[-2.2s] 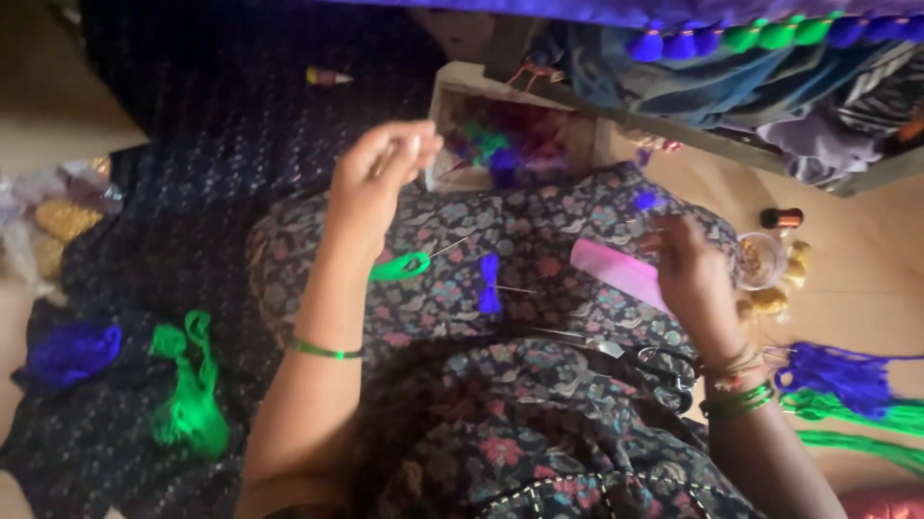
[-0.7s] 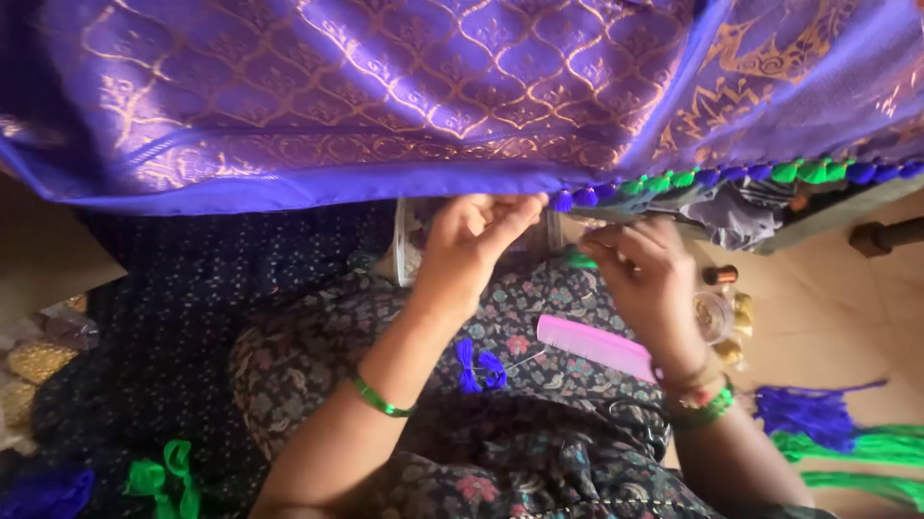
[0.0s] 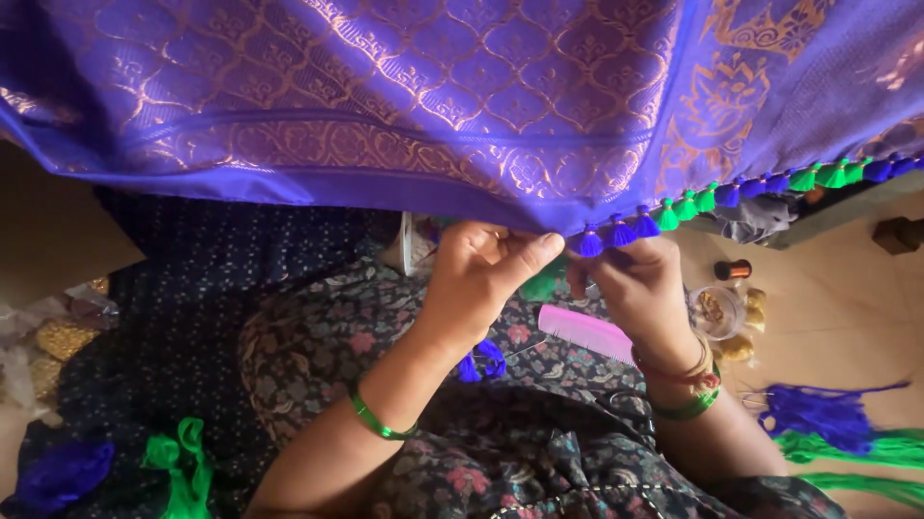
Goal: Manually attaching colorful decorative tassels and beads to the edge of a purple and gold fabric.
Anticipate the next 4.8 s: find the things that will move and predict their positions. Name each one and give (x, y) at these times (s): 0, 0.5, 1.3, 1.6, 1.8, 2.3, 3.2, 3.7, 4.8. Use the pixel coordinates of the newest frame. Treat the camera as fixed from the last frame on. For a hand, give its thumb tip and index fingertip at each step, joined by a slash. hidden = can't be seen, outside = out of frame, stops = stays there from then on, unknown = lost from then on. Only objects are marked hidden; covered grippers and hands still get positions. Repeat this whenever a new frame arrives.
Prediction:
purple and gold fabric: (469, 98) (472, 98) (459, 101) (462, 98) (461, 97) (458, 87) (450, 84) (447, 84) (467, 83)
green thread bundle with needle: (541, 283) (582, 285) (534, 276) (534, 279) (557, 265) (512, 301) (546, 241) (543, 240) (541, 252)
left hand: (553, 244)/(560, 231) (544, 228)/(561, 231) (540, 244)/(548, 240) (540, 250)/(544, 239) (544, 251)/(551, 237) (532, 224)/(550, 253) (548, 199)/(570, 224) (547, 198)/(570, 219) (549, 229)/(565, 228)
right hand: (583, 253)/(570, 242) (590, 257)/(591, 248) (561, 243)/(557, 237) (571, 240)/(563, 239) (577, 229)/(567, 234) (559, 253)/(558, 231) (611, 172)/(628, 170) (620, 160)/(632, 161) (590, 312)/(552, 306)

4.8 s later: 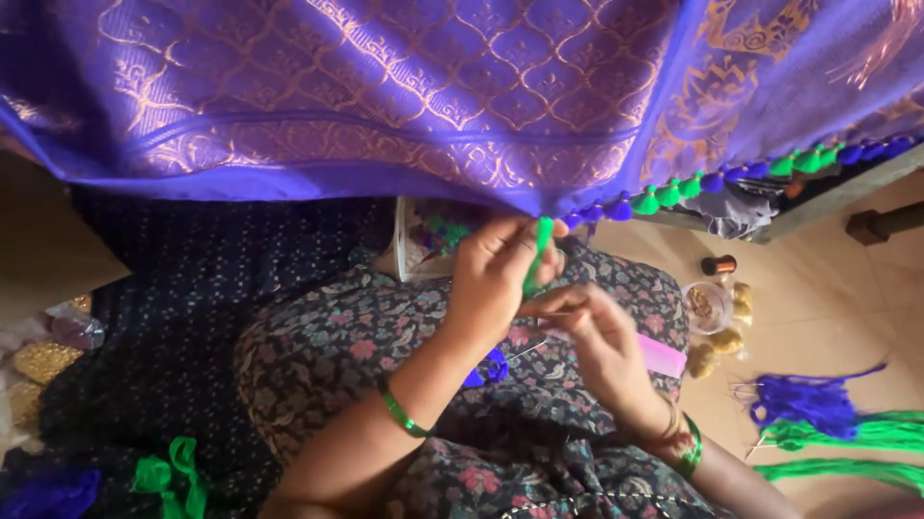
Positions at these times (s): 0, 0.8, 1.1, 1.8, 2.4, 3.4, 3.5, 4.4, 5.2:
purple and gold fabric: (462, 95) (466, 142) (463, 132) (443, 102) (430, 102) (453, 66) (448, 66) (445, 70) (441, 72)
green thread bundle with needle: (539, 254) (547, 232) (514, 252) (516, 233) (521, 234) (541, 213) (539, 222) (556, 231) (531, 246)
pink comb: (657, 355) (657, 355) (583, 332) (627, 262) (624, 275) (561, 364) stops
left hand: (545, 232)/(561, 231) (544, 211)/(549, 214) (541, 204)/(542, 190) (531, 190)/(535, 197) (522, 193)/(526, 191) (535, 212)/(543, 209) (534, 207)/(543, 205) (536, 202)/(541, 197) (530, 200)/(526, 202)
right hand: (588, 309)/(551, 306) (560, 236)/(552, 228) (607, 346)/(604, 321) (598, 253)/(571, 260) (605, 288)/(582, 296) (539, 221)/(521, 212) (537, 224)/(527, 217) (645, 199)/(655, 214) (817, 6)/outside

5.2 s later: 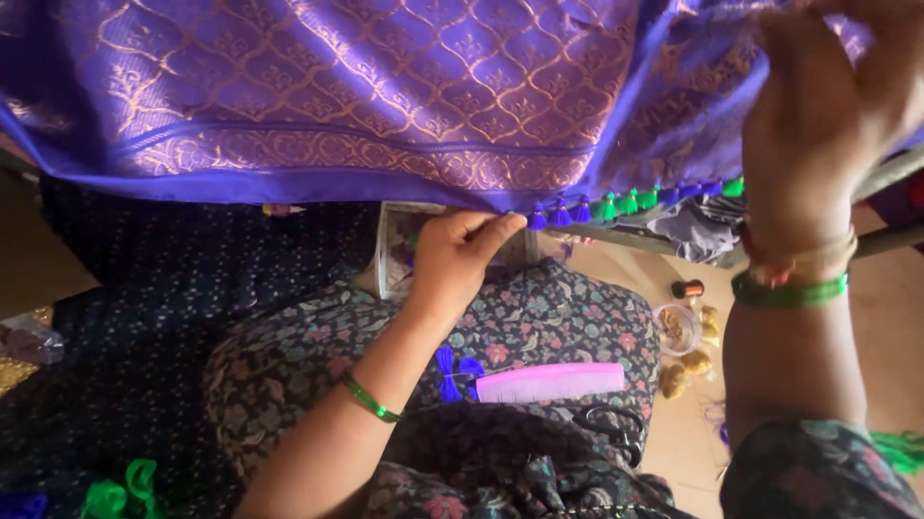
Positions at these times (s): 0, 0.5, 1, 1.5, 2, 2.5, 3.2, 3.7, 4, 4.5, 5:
purple and gold fabric: (433, 95) (432, 110) (434, 113) (429, 128) (436, 128) (436, 132) (422, 116) (402, 119) (411, 119) stops
green thread bundle with needle: (518, 266) (502, 275) (515, 250) (526, 270) (526, 265) (517, 266) (505, 266) (459, 240) (479, 229) (471, 234) (487, 225)
left hand: (517, 221)/(514, 222) (522, 239)/(530, 242) (507, 223)/(519, 227) (525, 231)/(537, 231) (522, 224)/(536, 232) (534, 230)/(542, 238) (520, 230)/(527, 224) (484, 217)/(487, 202) (504, 221)/(505, 223) (499, 231)/(502, 228) (485, 229)/(485, 220)
right hand: (787, 51)/(769, 24) (528, 296)/(515, 277) (868, 242)/(855, 235) (527, 289)/(547, 266) (568, 295)/(588, 270) (543, 284)/(544, 249) (535, 197)/(529, 188) (492, 186)/(478, 183) (501, 197)/(486, 184) (544, 249)/(532, 245) (504, 205)/(487, 198)

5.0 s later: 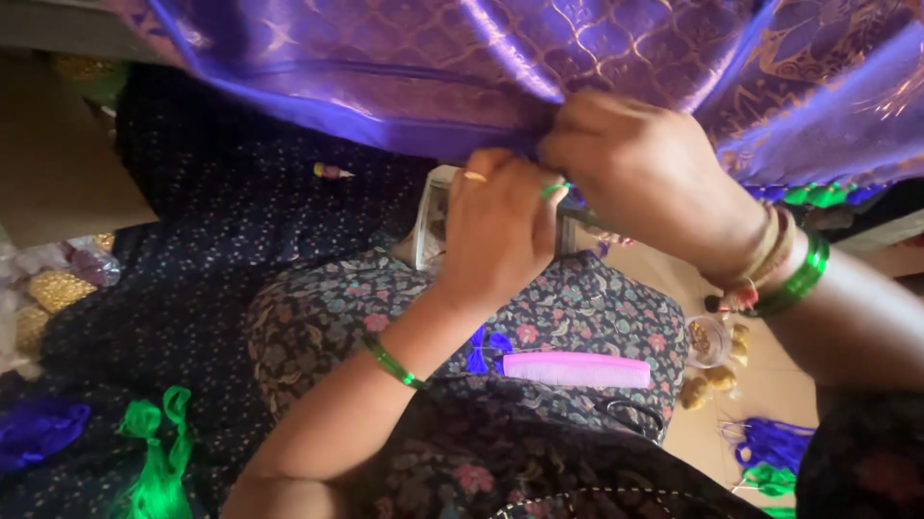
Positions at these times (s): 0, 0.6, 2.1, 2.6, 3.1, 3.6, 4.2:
purple and gold fabric: (491, 75) (490, 80) (499, 79) (503, 72) (509, 66) stops
green thread bundle with needle: (552, 190) (525, 208) (586, 245) (565, 217) (567, 225) (570, 232) (559, 240)
left hand: (549, 195)/(550, 185) (551, 210)/(555, 202) (576, 219)/(556, 213) (565, 194)/(555, 197) (582, 221)/(579, 212) (578, 215)/(579, 207) (573, 220)/(576, 210)
right hand: (575, 170)/(561, 160) (614, 228)/(591, 223) (585, 199)/(582, 203) (582, 205)/(585, 201) (611, 217)/(606, 207) (613, 212)/(616, 186) (587, 233)/(601, 206)

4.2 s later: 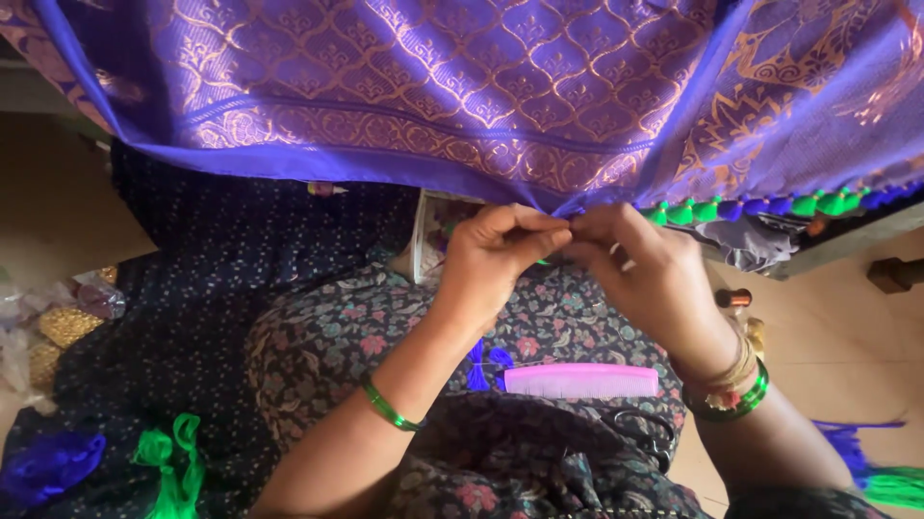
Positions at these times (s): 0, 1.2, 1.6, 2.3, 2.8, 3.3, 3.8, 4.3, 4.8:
green thread bundle with needle: (544, 261) hidden (564, 250) (555, 266) (559, 246) (571, 217) (560, 218) (555, 237) (550, 258)
left hand: (559, 239)/(561, 229) (558, 231)/(551, 226) (554, 246)/(554, 247) (560, 222)/(581, 195) (538, 225)/(543, 215) (549, 215)/(546, 217) (557, 228)/(553, 223) (546, 224)/(539, 217) (566, 230)/(559, 225)
right hand: (570, 254)/(583, 227) (581, 220)/(572, 205) (596, 209)/(595, 207) (583, 245)/(582, 230) (599, 231)/(596, 224) (620, 231)/(591, 209) (581, 211)/(575, 198) (569, 222)/(557, 203) (601, 219)/(599, 209)

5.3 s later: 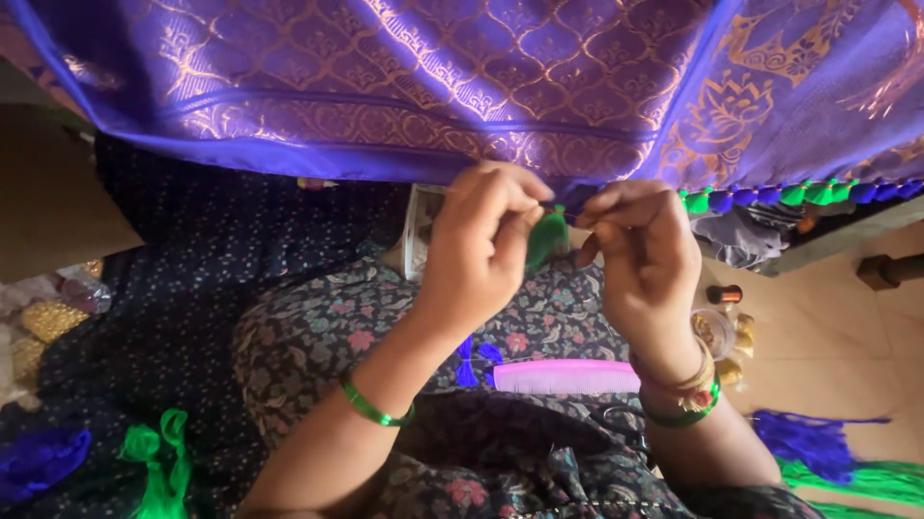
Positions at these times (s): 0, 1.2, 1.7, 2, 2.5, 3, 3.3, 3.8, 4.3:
purple and gold fabric: (476, 87) (484, 95) (443, 106) (455, 108) (454, 101) (455, 96) (447, 95) (453, 76) (453, 76)
green thread bundle with needle: (546, 239) (529, 177) (516, 198) (525, 206) (513, 183) (515, 216) (519, 225) (515, 248) (505, 257)
black-handled scissors: (606, 415) (599, 426) (639, 342) (621, 313) (662, 299) (646, 231) (613, 216) (604, 236) (595, 339)
left hand: (534, 209)/(523, 210) (522, 189)/(516, 190) (513, 211)/(505, 215) (506, 220)/(501, 225) (535, 189)/(534, 188) (520, 202)/(534, 200) (518, 206)/(533, 207) (514, 225)/(522, 228) (497, 228)/(517, 234)
right hand: (596, 221)/(602, 217) (647, 474)/(635, 434) (663, 413)/(655, 388) (662, 387)/(658, 377) (686, 358)/(688, 342) (683, 303)/(725, 266) (662, 281)/(695, 236) (648, 300)/(666, 272) (607, 347)/(595, 328)

